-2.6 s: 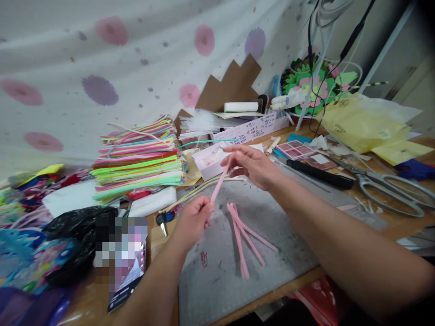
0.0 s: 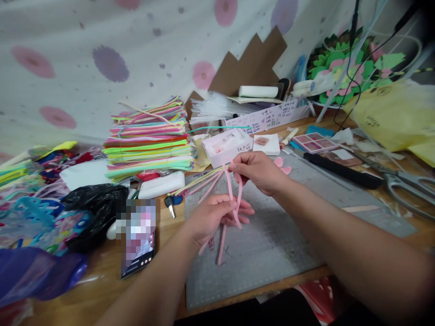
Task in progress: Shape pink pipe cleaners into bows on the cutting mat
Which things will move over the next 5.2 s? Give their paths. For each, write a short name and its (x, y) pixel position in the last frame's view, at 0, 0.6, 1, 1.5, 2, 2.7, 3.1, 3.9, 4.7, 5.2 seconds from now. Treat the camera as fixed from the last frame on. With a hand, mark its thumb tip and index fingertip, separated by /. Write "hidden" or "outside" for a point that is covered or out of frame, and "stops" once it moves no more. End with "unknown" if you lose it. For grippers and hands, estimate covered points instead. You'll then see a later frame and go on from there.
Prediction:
pink pipe cleaner: (235, 195) (233, 193) (233, 192) (242, 186) (241, 185) (245, 186) (248, 191) (251, 201) stops
left hand: (240, 201)/(249, 207) (240, 195)/(245, 200) (243, 201)/(244, 210) (245, 206)/(247, 215) (244, 205)/(249, 211) (249, 216)/(251, 227) (251, 220)/(251, 231) (252, 225)/(252, 237) stops
right hand: (229, 166)/(234, 173) (227, 163)/(229, 170) (228, 163)/(229, 169) (240, 151)/(245, 157) (243, 149)/(246, 154) (257, 150)/(232, 155) (263, 156)/(233, 158) (264, 157)/(254, 164) (266, 156)/(254, 166) (261, 157)/(257, 166)

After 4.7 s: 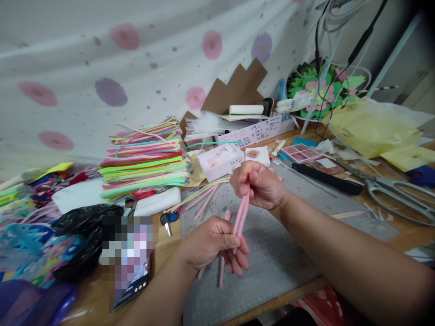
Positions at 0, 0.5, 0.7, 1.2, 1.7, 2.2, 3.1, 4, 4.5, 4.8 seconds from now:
pink pipe cleaner: (241, 216) (240, 216) (239, 212) (229, 193) (219, 204) stops
pink pipe cleaner: (220, 265) (220, 265) (220, 265) (220, 265) (216, 248) (214, 213) (228, 206) (227, 200) (230, 197) (225, 192)
left hand: (244, 241)/(246, 255) (245, 241)/(246, 255) (246, 237)/(246, 249) (222, 214)/(221, 223) (199, 202)/(195, 211) (226, 211)/(234, 219) (235, 215)/(244, 225) (233, 210)/(243, 214) (236, 217)/(242, 233) (233, 214)/(236, 233)
right hand: (250, 174)/(242, 182) (246, 175)/(244, 182) (242, 169)/(244, 179) (244, 154)/(244, 161) (232, 213)/(228, 216) (225, 182)/(228, 183) (228, 170)/(229, 170) (230, 167)/(231, 167) (229, 168)/(231, 169) (235, 166)/(232, 171)

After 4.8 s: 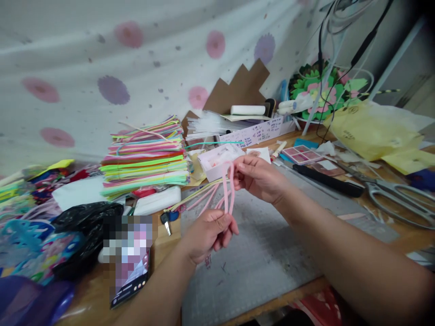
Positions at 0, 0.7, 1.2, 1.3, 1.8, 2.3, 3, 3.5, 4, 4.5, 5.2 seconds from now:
pink pipe cleaner: (228, 191) (234, 199) (233, 195) (236, 197) (237, 205) (236, 200) (235, 206) (234, 204) (202, 239) (197, 243) (232, 185)
left hand: (234, 214)/(236, 233) (239, 219)/(239, 241) (237, 219)/(239, 241) (238, 222)/(240, 245) (242, 225)/(241, 249) (242, 221)/(242, 242) (243, 223)/(245, 239) (245, 224)/(248, 237) (219, 206)/(226, 210) (216, 206)/(222, 211) (219, 207)/(217, 215)
right hand: (237, 165)/(234, 171) (234, 166)/(239, 174) (237, 167)/(225, 167) (241, 169)/(224, 169) (239, 172)/(232, 176) (237, 167)/(231, 170) (237, 169)/(234, 169) (239, 167)/(240, 169) (215, 195)/(213, 194) unknown

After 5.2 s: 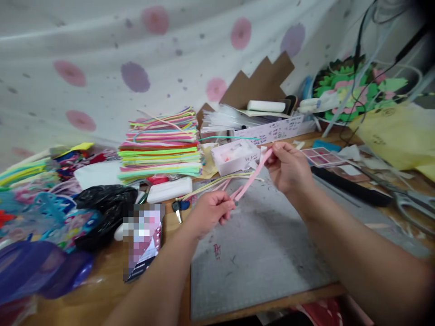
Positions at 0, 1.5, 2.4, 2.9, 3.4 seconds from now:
pink pipe cleaner: (217, 187) (233, 209) (228, 209) (221, 211) (222, 204)
pink pipe cleaner: (235, 194) (241, 207) (239, 210) (234, 213) (232, 218)
pink pipe cleaner: (251, 179) (262, 226) (269, 230) stops
large silver scissors: (404, 198) (404, 198) (404, 201) (373, 214) (321, 236)
left hand: (232, 201)/(230, 208) (232, 211)/(231, 213) (242, 200)/(237, 194) (235, 194)/(230, 201) (231, 196)/(238, 202)
right hand: (273, 147)/(275, 150) (251, 189)/(252, 192) (406, 209)/(398, 200) unknown

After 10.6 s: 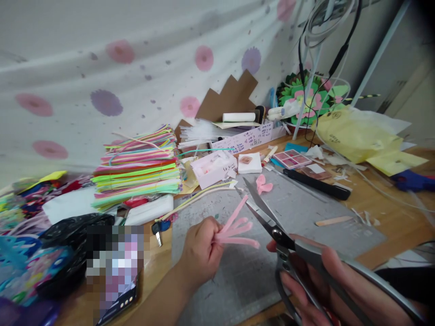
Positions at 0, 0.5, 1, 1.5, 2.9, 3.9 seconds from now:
pink pipe cleaner: (232, 229) (214, 214) (203, 210) (207, 210) (214, 207) (241, 228)
pink pipe cleaner: (231, 220) (219, 212) (208, 209) (211, 207) (207, 208) (202, 213)
pink pipe cleaner: (237, 241) (229, 213) (215, 207) (217, 205) (200, 201) (194, 204)
large silver scissors: (291, 247) (338, 203) (367, 179) (352, 184) stops
left hand: (218, 235)/(217, 242) (216, 224)/(213, 229) (216, 210)/(214, 219) (213, 209)/(219, 217) (211, 209)/(208, 215) (205, 208)/(203, 214)
right hand: (317, 245)/(276, 256) (344, 217)/(332, 240) (365, 183)/(364, 171) (289, 194)/(283, 189) (204, 200)/(207, 204) (218, 209)/(226, 209)

